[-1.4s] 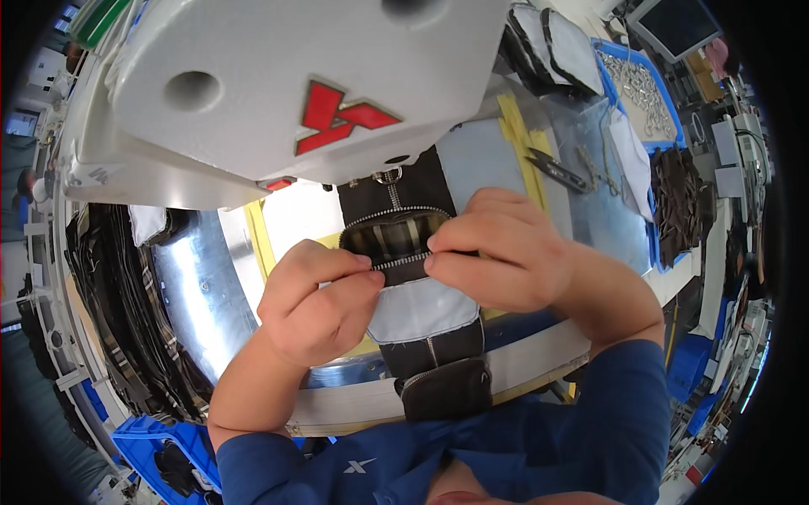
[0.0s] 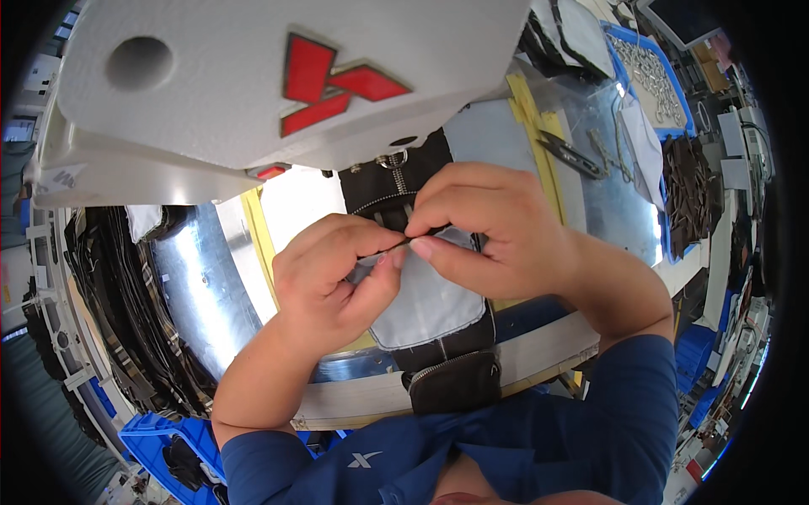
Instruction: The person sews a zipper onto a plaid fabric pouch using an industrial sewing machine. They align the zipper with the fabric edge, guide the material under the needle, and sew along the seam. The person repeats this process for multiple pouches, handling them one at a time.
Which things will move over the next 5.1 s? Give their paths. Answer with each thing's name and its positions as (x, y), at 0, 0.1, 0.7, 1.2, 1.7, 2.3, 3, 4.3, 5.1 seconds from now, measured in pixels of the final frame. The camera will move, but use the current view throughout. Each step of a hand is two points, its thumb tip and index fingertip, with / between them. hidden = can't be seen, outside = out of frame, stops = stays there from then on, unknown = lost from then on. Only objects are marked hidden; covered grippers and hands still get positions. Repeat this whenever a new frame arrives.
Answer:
zippered pouch with light gray lining: (426, 290) (427, 290) (418, 288) (410, 217) (400, 212) (394, 211) (408, 204) (412, 195) (432, 205)
left hand: (395, 252)/(394, 238) (394, 249)/(392, 236) (387, 227)/(384, 223) (355, 156)/(338, 142) (347, 158)/(341, 140) (346, 155)/(336, 134) (350, 157)/(347, 134) (321, 190)/(325, 169) (425, 285)/(423, 208)
right hand: (426, 243)/(420, 228) (426, 242)/(423, 227) (419, 213)/(418, 210) (405, 141)/(415, 136) (404, 132)/(417, 130) (408, 136)/(413, 129) (420, 132)/(431, 128) (414, 131)/(428, 128) (425, 129)/(425, 122)

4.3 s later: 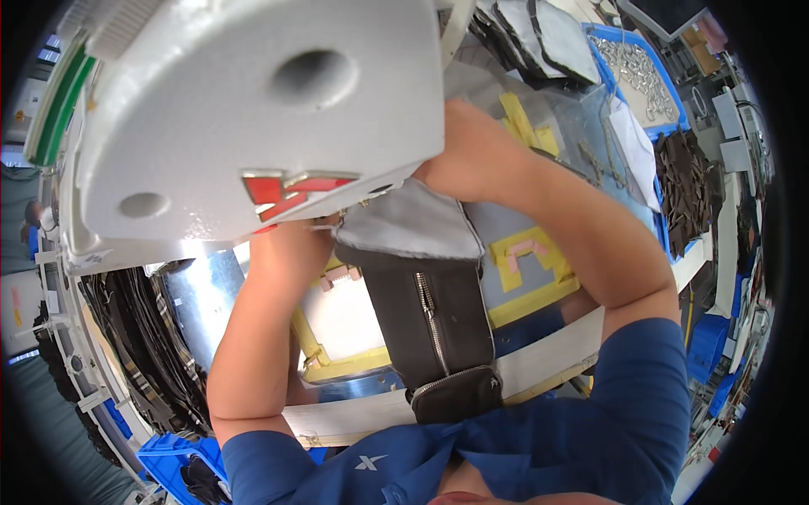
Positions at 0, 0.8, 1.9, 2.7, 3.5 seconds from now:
zippered pouch with light gray lining: (407, 221) (424, 232) (401, 235) (404, 233) (398, 226)
left hand: (321, 221)/(323, 201) (421, 308)/(414, 237) (404, 319)/(383, 266) (413, 324)/(395, 258) (427, 421)/(445, 403)
right hand: (404, 160)/(418, 155) (414, 159)/(414, 151) (405, 171)/(387, 151) (418, 152)/(415, 146) (429, 239)/(433, 198)

